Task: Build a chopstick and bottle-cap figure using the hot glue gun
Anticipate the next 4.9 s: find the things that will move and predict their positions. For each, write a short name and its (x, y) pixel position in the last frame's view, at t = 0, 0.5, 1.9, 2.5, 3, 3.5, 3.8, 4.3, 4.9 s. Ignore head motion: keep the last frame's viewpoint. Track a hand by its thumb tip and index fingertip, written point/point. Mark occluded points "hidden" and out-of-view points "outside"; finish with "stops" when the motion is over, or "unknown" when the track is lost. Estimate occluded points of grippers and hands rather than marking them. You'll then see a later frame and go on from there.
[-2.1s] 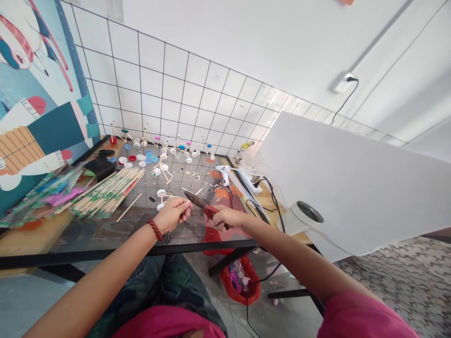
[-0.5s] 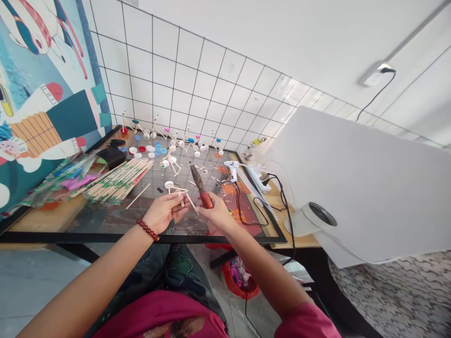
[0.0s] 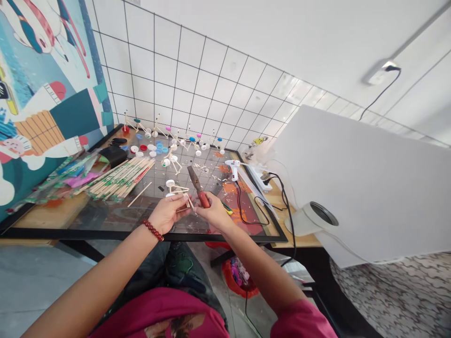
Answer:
red-handled pliers: (199, 190) (207, 191) (218, 201) (210, 212) (207, 206) (212, 207) (208, 197) (209, 201) (212, 201)
short wooden chopstick pieces: (185, 202) hidden hidden (187, 208) (194, 216) (186, 201) (191, 209) (193, 213) (187, 208)
cut wooden chopstick piece: (190, 203) (192, 225) (197, 205) (184, 203) (189, 206) (180, 195) (185, 202) (187, 205) (187, 200)
right hand: (192, 208)/(196, 199) (196, 211)/(201, 199) (207, 209)/(211, 199) (202, 219)/(207, 209) (196, 220)/(205, 206) (204, 223)/(209, 211) (195, 213)/(204, 202) (197, 216)/(203, 207) (216, 226)/(215, 219)

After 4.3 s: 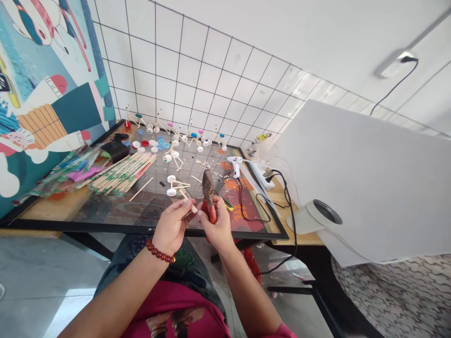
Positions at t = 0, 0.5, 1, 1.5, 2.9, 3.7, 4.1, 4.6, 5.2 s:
red-handled pliers: (209, 196) (210, 197) (209, 208) (205, 207) (212, 183) (217, 179) stops
short wooden chopstick pieces: (193, 208) (187, 204) (187, 207) (190, 205) hidden (174, 174) (177, 172) (170, 173) (172, 178)
cut wooden chopstick piece: (187, 200) (187, 195) (189, 202) hidden hidden (175, 174) (177, 172) (171, 173) (172, 178)
left hand: (197, 198)/(193, 202) (194, 199)/(194, 200) (202, 203)/(195, 207) (200, 206)/(194, 213) (207, 176)/(203, 176) (179, 169)/(176, 169) (182, 168)/(177, 168) (175, 168)/(170, 169) (176, 171)/(172, 173)
right hand: (197, 212)/(203, 203) (216, 221)/(216, 215) (219, 231)/(201, 219) (217, 227)/(206, 224) (216, 196)/(212, 195) (216, 183)/(221, 183) (219, 179)/(218, 180) (209, 169)/(209, 171) (174, 183)/(172, 183)

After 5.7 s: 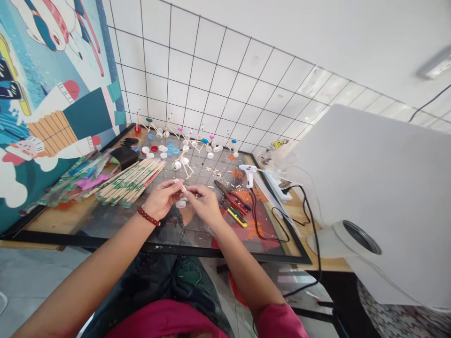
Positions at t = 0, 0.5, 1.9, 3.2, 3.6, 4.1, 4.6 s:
short wooden chopstick pieces: (183, 189) (185, 189) (169, 177) (202, 233) (201, 234) (198, 235) (183, 226)
cut wooden chopstick piece: (183, 189) (186, 189) (170, 177) (200, 233) (200, 233) (197, 233) (180, 223)
left hand: (186, 183)/(182, 182) (187, 185)/(184, 185) (172, 172)/(169, 172) (214, 232)/(208, 234) (214, 235)/(208, 234) (210, 238)/(204, 240) (193, 227)/(185, 225)
right hand: (185, 193)/(183, 192) (191, 193)/(187, 194) (211, 265)/(206, 260) (195, 254)/(193, 222) (193, 258)/(193, 217) (197, 243)/(190, 229) (188, 244)/(187, 222)

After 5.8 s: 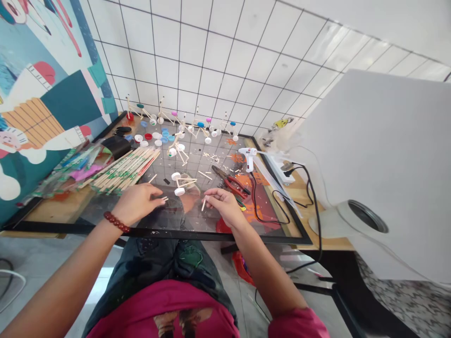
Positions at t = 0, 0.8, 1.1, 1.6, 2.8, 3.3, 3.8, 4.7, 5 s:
red-handled pliers: (230, 182) (230, 182) (230, 182) (230, 182) (230, 182) (230, 182) (228, 180) (217, 193) (213, 203)
long wooden chopstick piece: (149, 182) (159, 190) (182, 212) (187, 219) (190, 211) (183, 207) (175, 181) (180, 179) (185, 184)
short wooden chopstick pieces: (204, 204) (195, 202) (193, 203) hidden (195, 231) (195, 219) (183, 197) (178, 198) (180, 202)
left hand: (160, 196)/(161, 196) (160, 196)/(159, 199) (186, 218)/(184, 211) (189, 225)/(188, 222) (201, 223)/(199, 220) (197, 210)/(192, 210) (190, 187)/(184, 189) (192, 188)/(187, 191) (195, 193)/(189, 198)
right hand: (202, 197)/(205, 195) (194, 198)/(195, 189) (191, 199)/(192, 192) unknown

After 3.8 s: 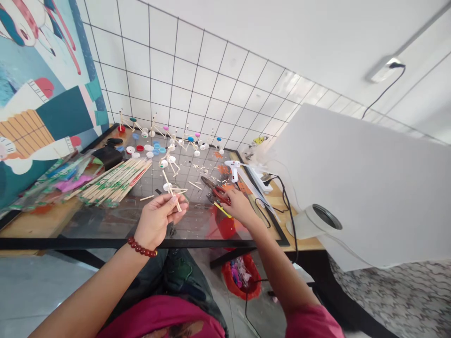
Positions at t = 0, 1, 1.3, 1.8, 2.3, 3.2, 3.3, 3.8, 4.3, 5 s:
red-handled pliers: (217, 191) (208, 201) (205, 210) (202, 210) (201, 207) (210, 211) (209, 210) (210, 207) (225, 188) (227, 191)
long wooden chopstick piece: (171, 191) (176, 188) (181, 193) (181, 213) (179, 210) hidden hidden (187, 212) (180, 193) (190, 196)
short wooden chopstick pieces: (178, 206) (173, 206) (175, 210) (179, 215) hidden hidden hidden hidden (179, 194) (188, 196)
left hand: (184, 196)/(178, 198) (186, 197)/(182, 199) (189, 201)/(183, 206) (194, 206)/(186, 209) (194, 201)/(185, 206) (208, 200)/(205, 201) (206, 201)/(204, 202) (200, 202)/(193, 208) (190, 186)/(186, 187) (192, 193)/(192, 190)
right hand: (224, 203)/(223, 200) (214, 218)/(202, 210) (209, 235)/(197, 221) (206, 236)/(194, 220) (209, 228)/(203, 227) (214, 229)/(220, 231) (213, 228)/(219, 229) (212, 225)/(210, 227) (223, 197)/(224, 201) (206, 202)/(212, 181)

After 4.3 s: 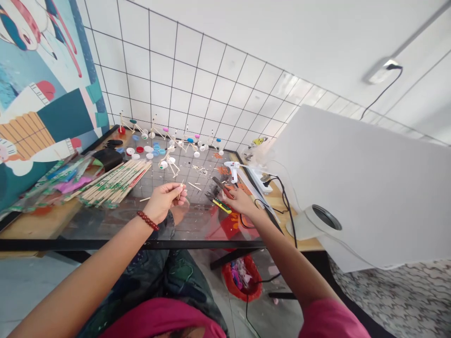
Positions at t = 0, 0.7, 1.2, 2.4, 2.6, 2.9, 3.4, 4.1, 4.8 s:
long wooden chopstick piece: (180, 194) (189, 197) (189, 205) (143, 169) (141, 173) (141, 180) (146, 189) (143, 198) (143, 198)
short wooden chopstick pieces: (178, 195) (188, 198) (189, 206) (143, 170) (140, 173) (140, 181) (144, 188) (140, 195) (140, 195)
left hand: (190, 187)/(186, 188) (191, 193)/(191, 191) (198, 200)/(193, 200) (145, 166)/(143, 164) (147, 168)/(142, 168) (147, 177)/(143, 176) (145, 189)/(146, 190) (139, 181)/(138, 182) (138, 179)/(137, 181)
right hand: (222, 198)/(224, 202) (205, 203)/(212, 182) (191, 207)/(192, 189) (225, 181)/(222, 182) unknown

